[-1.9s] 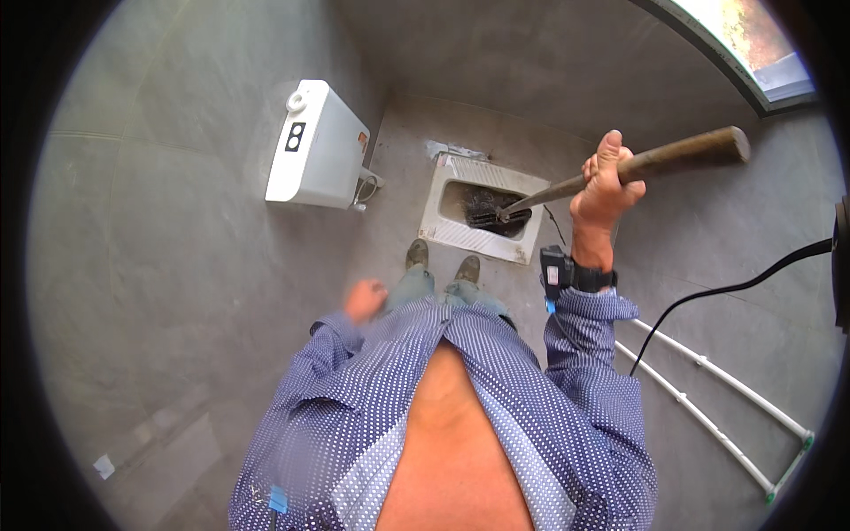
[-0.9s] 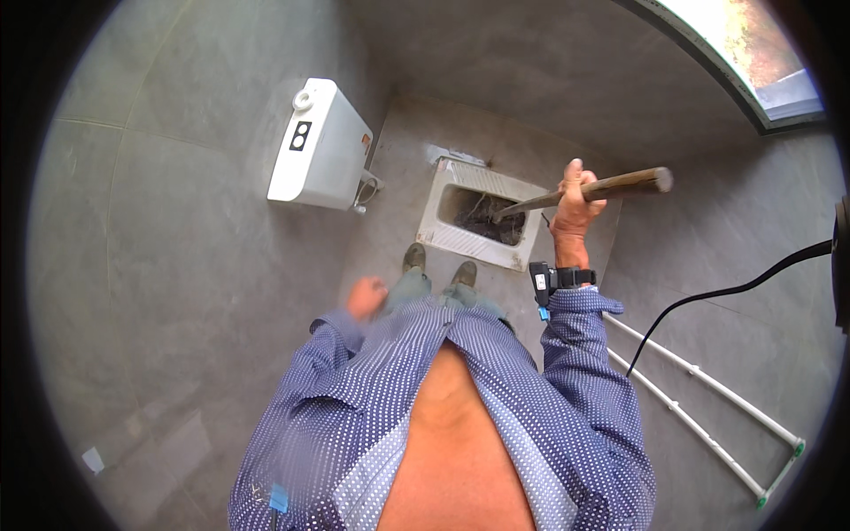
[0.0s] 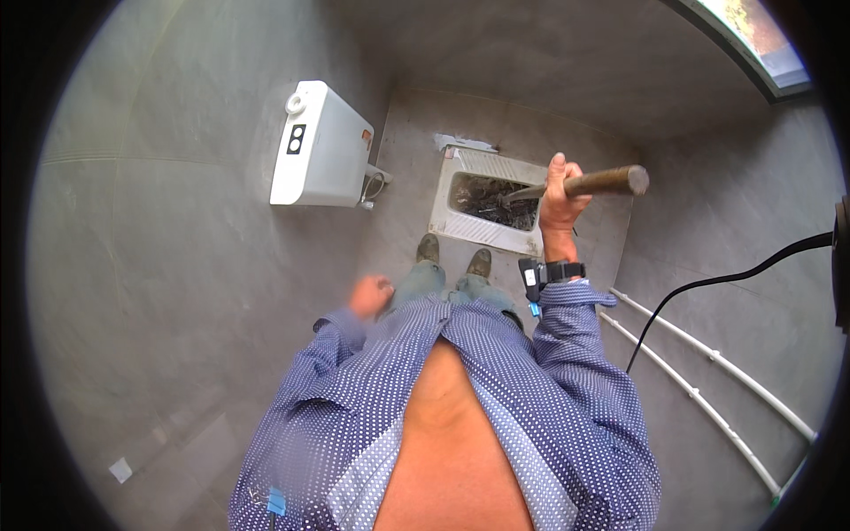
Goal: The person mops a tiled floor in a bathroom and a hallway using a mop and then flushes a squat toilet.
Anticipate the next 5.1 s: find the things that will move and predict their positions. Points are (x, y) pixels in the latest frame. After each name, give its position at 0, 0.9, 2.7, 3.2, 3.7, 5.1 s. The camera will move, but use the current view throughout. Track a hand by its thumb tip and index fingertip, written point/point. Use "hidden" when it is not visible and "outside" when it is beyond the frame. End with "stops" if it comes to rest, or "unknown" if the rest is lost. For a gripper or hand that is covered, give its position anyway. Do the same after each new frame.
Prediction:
wooden-handled string mop: (531, 192) (510, 225) (634, 262) (566, 256) (594, 303) (479, 324)
left hand: (391, 289)/(387, 282) (476, 269)/(473, 230) unknown
right hand: (559, 154)/(557, 181) (452, 230)/(461, 231) (496, 203)/(506, 225) (494, 238)/(508, 256) (544, 297)/(552, 293) (477, 303)/(477, 296)

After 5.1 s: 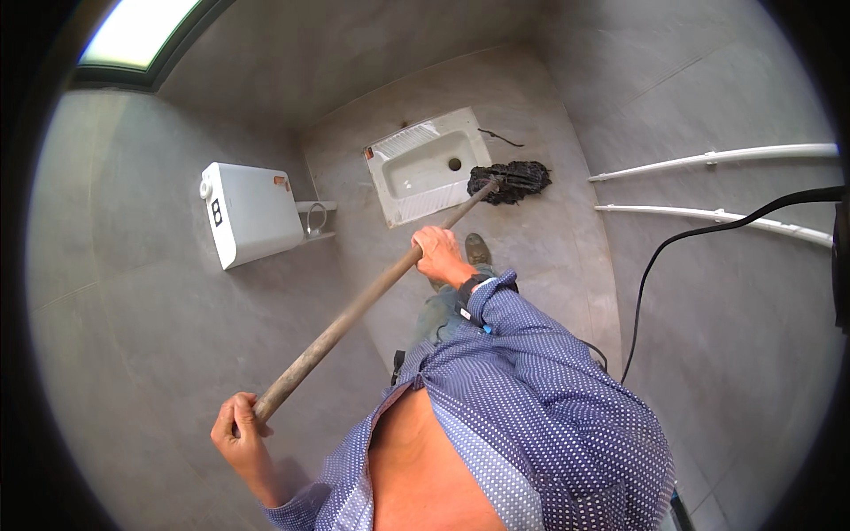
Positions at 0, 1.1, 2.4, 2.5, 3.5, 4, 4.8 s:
wooden-handled string mop: (405, 264) (414, 281) (426, 200) (427, 201) (470, 253) (474, 275) (437, 254)
left hand: (239, 397)/(253, 400) (321, 417)/(314, 418) (345, 332)/(340, 337) (356, 322)/(350, 327) (395, 384)/(392, 381) (335, 401)/(337, 396) (231, 309)/(249, 301)
right hand: (423, 253)/(419, 247) (433, 265)/(440, 268) (448, 168)/(447, 178) (450, 162)/(450, 172) (487, 229)/(495, 234) (466, 289)/(469, 295) (469, 247)/(473, 249)

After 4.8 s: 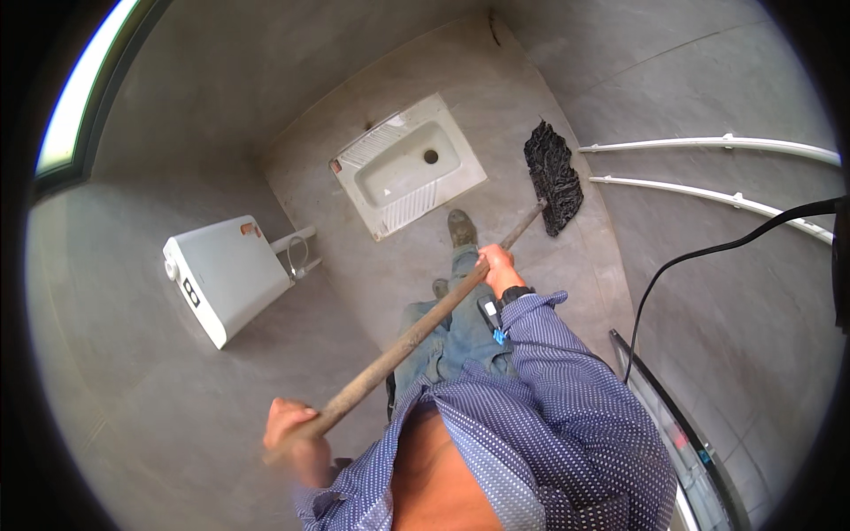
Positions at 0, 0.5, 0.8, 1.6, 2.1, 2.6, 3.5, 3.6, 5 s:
wooden-handled string mop: (475, 276) (419, 272) (350, 279) (444, 402) (490, 402) (381, 327) (423, 356) (446, 381) (496, 460)
left hand: (308, 442)/(309, 413) (227, 383)/(242, 388) (154, 392)/(169, 398) unknown
right hand: (480, 248)/(484, 249) (439, 249)/(439, 252) (374, 251)/(377, 253) (430, 305)/(433, 310) (497, 336)/(496, 344) (416, 290)/(417, 291) (368, 267)/(369, 272) (394, 290)/(392, 300) (500, 445)/(493, 449)

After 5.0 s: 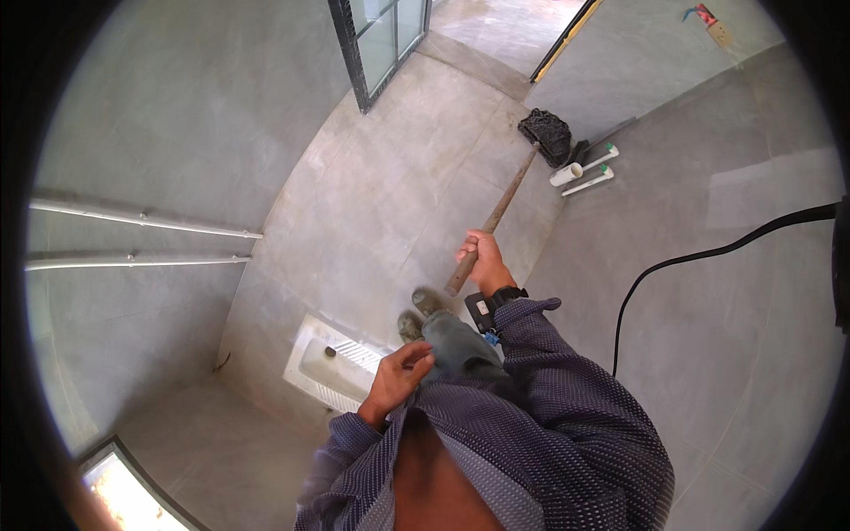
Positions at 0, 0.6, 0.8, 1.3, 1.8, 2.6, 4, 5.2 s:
wooden-handled string mop: (494, 220) (512, 223) (526, 204) (587, 150) (576, 153) (488, 216) (529, 162) (503, 98)
left hand: (431, 359)/(428, 348) (469, 341)/(460, 312) (510, 282)/(496, 243) (596, 223)/(591, 231) (583, 220)/(561, 247) (363, 235)/(369, 259) outside outside
right hand: (468, 231)/(477, 237) (490, 233)/(488, 242) (509, 222)/(494, 235) (540, 182)/(549, 170) (518, 180)/(528, 175) (458, 212)/(472, 218) (481, 206)/(493, 216) (498, 171)/(505, 173)

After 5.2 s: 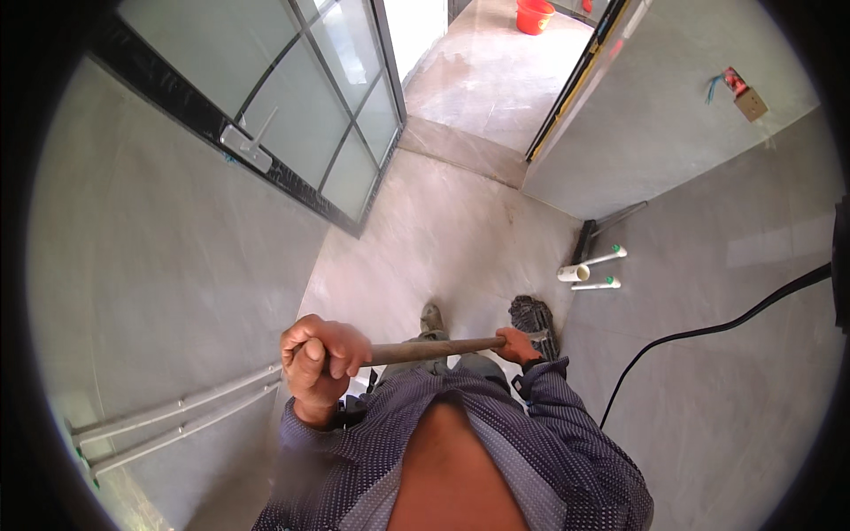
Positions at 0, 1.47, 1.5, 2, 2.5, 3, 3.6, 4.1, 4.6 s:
wooden-handled string mop: (478, 344) (406, 121) (404, 115) outside outside outside (419, 24) (410, 42) (417, 57)
right hand: (491, 346)/(499, 342) (417, 120)/(418, 117) (416, 113)/(418, 110) (424, 23)/(437, 25) outside (426, 25)/(430, 22) (405, 70)/(406, 65) (391, 102)/(391, 98) (412, 107)/(415, 103)

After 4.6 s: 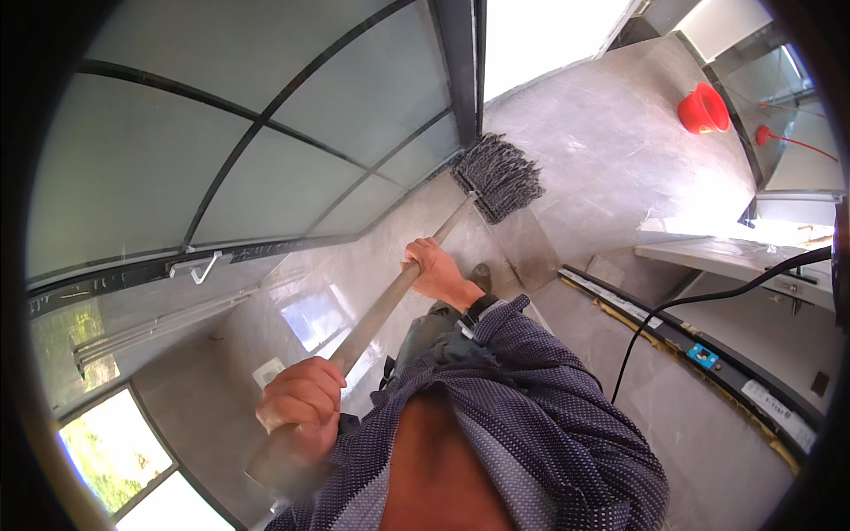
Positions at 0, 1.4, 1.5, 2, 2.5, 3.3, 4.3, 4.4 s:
wooden-handled string mop: (406, 276) (295, 415) (294, 423) (222, 474) (229, 494) (236, 497) stops
left hand: (323, 410)/(315, 420) (248, 496)/(258, 499) (251, 501)/(262, 505) outside (229, 524)/(251, 511) stops
right hand: (406, 265)/(414, 261) (323, 397)/(322, 394) (322, 405)/(320, 402) (365, 372)/(367, 364) (450, 302)/(455, 295) (443, 290)/(447, 286) stops

